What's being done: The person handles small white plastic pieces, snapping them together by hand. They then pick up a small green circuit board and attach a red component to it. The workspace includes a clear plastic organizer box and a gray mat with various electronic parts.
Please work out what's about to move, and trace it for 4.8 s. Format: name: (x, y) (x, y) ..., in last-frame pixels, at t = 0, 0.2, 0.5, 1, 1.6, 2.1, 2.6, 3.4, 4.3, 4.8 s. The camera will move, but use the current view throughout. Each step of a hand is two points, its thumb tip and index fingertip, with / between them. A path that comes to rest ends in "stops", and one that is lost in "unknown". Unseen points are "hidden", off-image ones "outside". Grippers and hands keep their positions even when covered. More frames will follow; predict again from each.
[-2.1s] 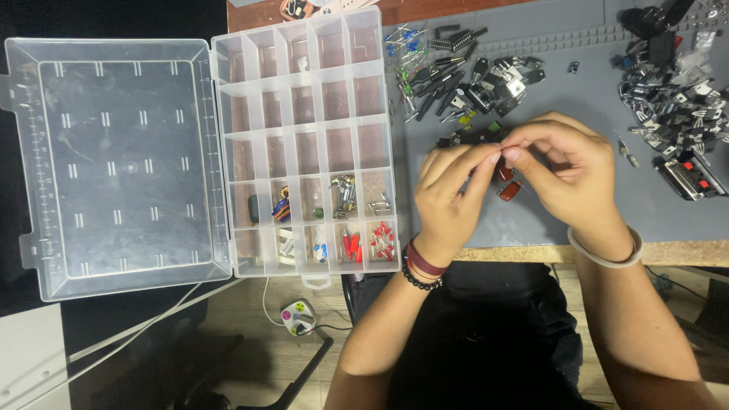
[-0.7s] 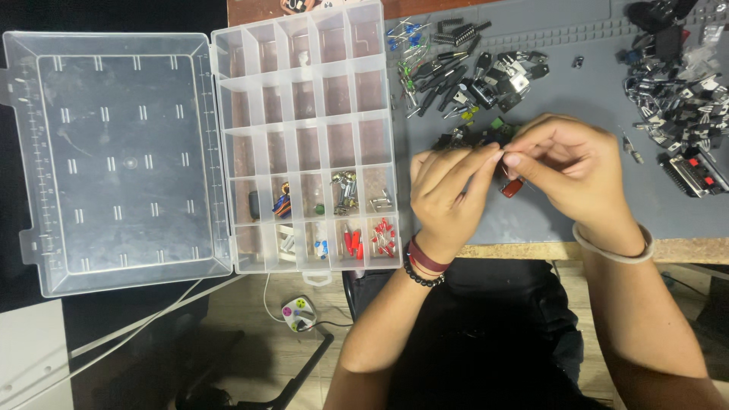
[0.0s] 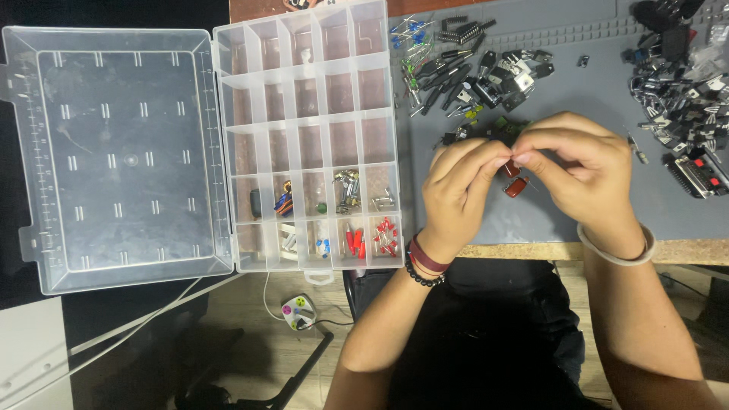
small orange ceramic disc capacitor: hidden hidden hidden (540, 155) (540, 155) (540, 155) (540, 155) (548, 139) (512, 142) (509, 145)
left hand: (494, 158)/(507, 153) (500, 155)/(506, 149) (495, 154)/(499, 149) (507, 160)/(510, 147) (504, 161)/(506, 148) (494, 151)/(500, 143) (500, 151)/(506, 143) (491, 148)/(501, 126) (500, 150)/(512, 138) (499, 148)/(506, 143)
right hand: (514, 150)/(515, 152) (513, 148)/(517, 146) (509, 145)/(515, 145) (435, 241)/(418, 228) (433, 230)/(430, 215) (540, 170)/(553, 145) (539, 163)/(552, 147) (555, 140)/(555, 144) (509, 145)/(517, 138) (510, 143)/(515, 140)

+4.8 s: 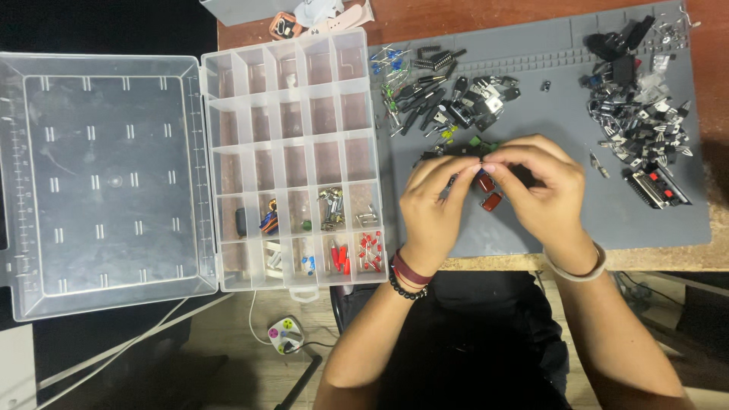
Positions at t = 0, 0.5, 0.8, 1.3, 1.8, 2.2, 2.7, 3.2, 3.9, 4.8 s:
small orange ceramic disc capacitor: (481, 163) (492, 175) (483, 174) (479, 169) (484, 168) stops
left hand: (471, 166)/(477, 161) (483, 172)/(493, 170) (471, 172)/(479, 168) (471, 166)/(476, 164) (476, 166)/(482, 163) (485, 173)/(487, 166) (484, 173)/(483, 165) (486, 174)/(487, 172) (482, 172)/(487, 152) (475, 170)/(481, 163)
right hand: (481, 161)/(486, 159) (495, 173)/(490, 178) (483, 183)/(487, 167) (478, 172)/(485, 167) (491, 166)/(491, 169) (490, 172)/(494, 169) (493, 171)/(493, 164) (494, 172)/(496, 170) (494, 166)/(496, 163) (487, 164)/(495, 160)

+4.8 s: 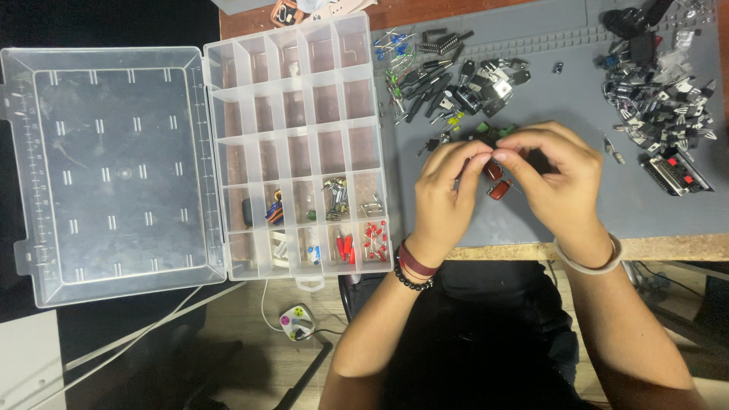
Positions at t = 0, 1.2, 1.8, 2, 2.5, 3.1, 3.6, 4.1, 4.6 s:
small orange ceramic disc capacitor: (493, 151) (499, 153) (486, 153) (491, 155) (498, 153) (496, 156) (491, 158) (490, 156) (442, 244)
left hand: (481, 157)/(487, 149) (490, 163)/(496, 148) (473, 157)/(481, 151) (480, 161)/(485, 154) (488, 162)/(494, 156) (485, 163)/(495, 156) (483, 160)/(485, 156) (488, 169)/(485, 156) (420, 259)/(427, 247)
right hand: (493, 150)/(502, 146) (504, 149)/(508, 149) (518, 146)/(521, 149) (493, 160)/(503, 148) (504, 145)/(507, 154) (500, 153)/(499, 158) (490, 156)/(497, 159) (495, 151)/(493, 151) (457, 257)/(450, 243)

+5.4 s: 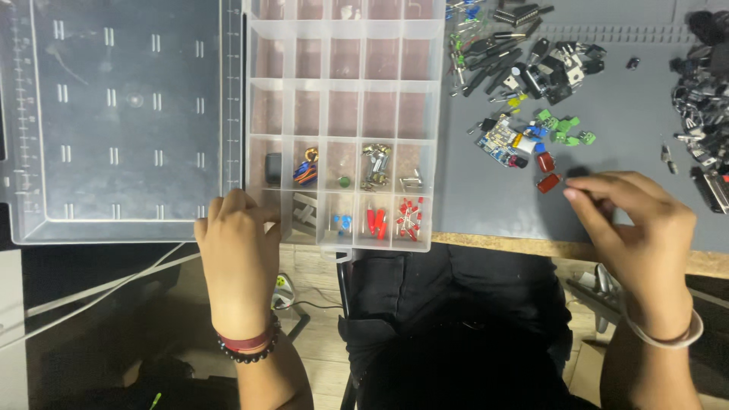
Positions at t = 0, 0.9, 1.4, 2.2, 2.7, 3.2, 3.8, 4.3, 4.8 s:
small ceramic capacitor with wire leads: hidden (557, 172) (563, 159) (575, 134) (580, 154) (578, 153) (579, 141) (566, 147) (568, 148)
left hand: (279, 228)/(282, 221) (362, 203)/(320, 155) (616, 197)/(625, 166) (566, 143)/(571, 134) (570, 150)/(576, 149) (572, 153)/(573, 153) (565, 152)/(572, 139) (557, 146)/(563, 136) (557, 148)/(559, 145)
right hand: (571, 191)/(571, 185) (574, 188)/(564, 175) (605, 169)/(605, 161) (571, 143)/(590, 123) (587, 150)/(645, 144) (582, 146)/(609, 122) (580, 139)/(581, 144) (565, 145)/(569, 144) (603, 142)/(594, 148)

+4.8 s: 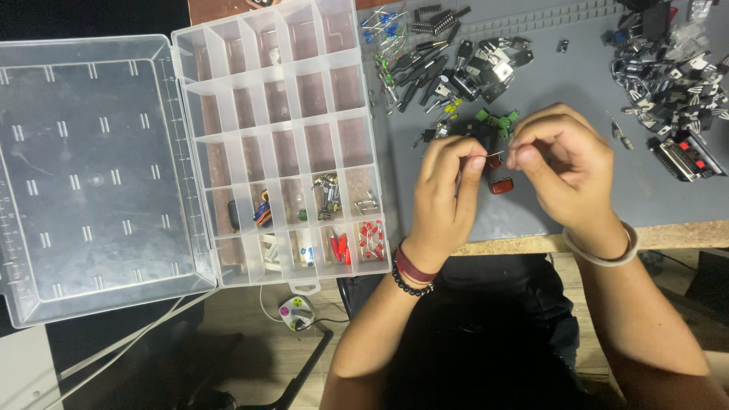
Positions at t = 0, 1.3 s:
right hand: (519, 146)/(516, 150) (493, 155)/(499, 153)

